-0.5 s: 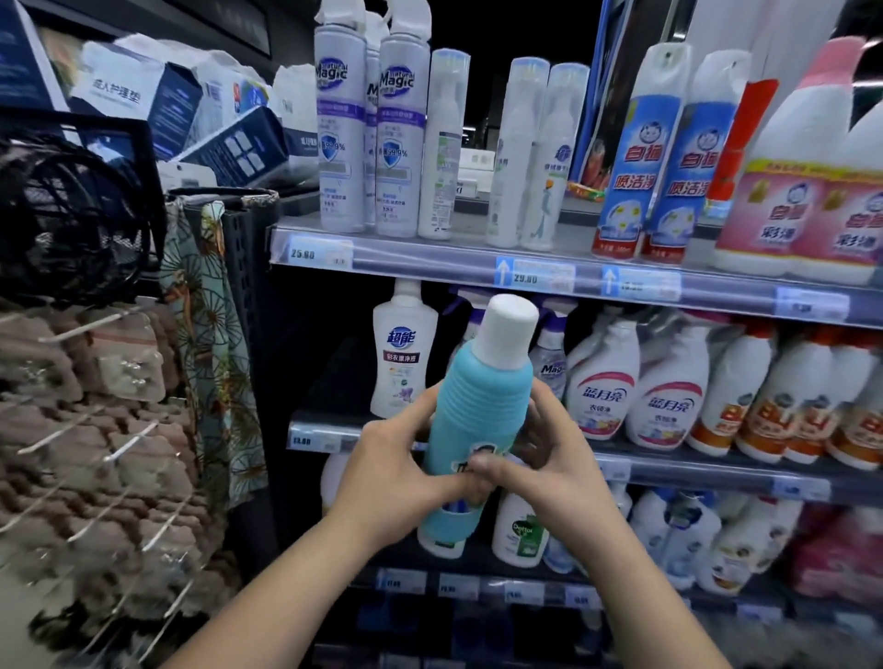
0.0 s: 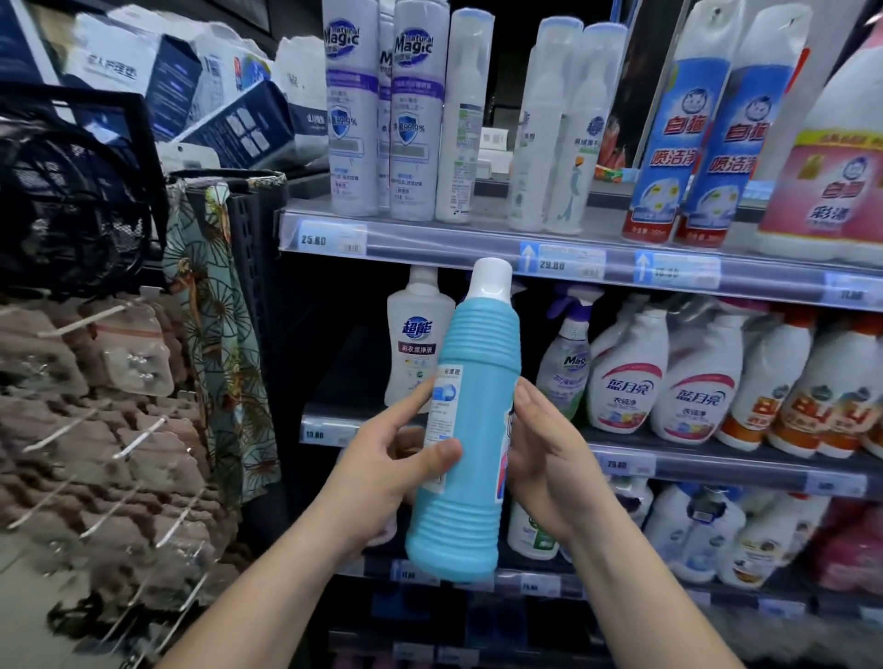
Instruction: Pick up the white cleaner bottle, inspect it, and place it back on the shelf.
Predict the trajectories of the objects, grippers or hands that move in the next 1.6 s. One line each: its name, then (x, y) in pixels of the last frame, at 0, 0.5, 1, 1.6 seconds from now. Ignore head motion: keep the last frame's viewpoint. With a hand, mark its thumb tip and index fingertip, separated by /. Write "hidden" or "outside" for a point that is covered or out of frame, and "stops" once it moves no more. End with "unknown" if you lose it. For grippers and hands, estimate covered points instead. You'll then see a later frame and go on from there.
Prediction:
teal cleaner bottle with white cap: (469, 425) (419, 399) (346, 380) (338, 345)
left hand: (465, 446)/(449, 381) (388, 402)/(406, 367) (355, 406)/(350, 366) (348, 362)/(325, 316)
right hand: (504, 385)/(468, 378) (414, 390)/(419, 348) (338, 393)/(366, 346) (363, 369)/(366, 327)

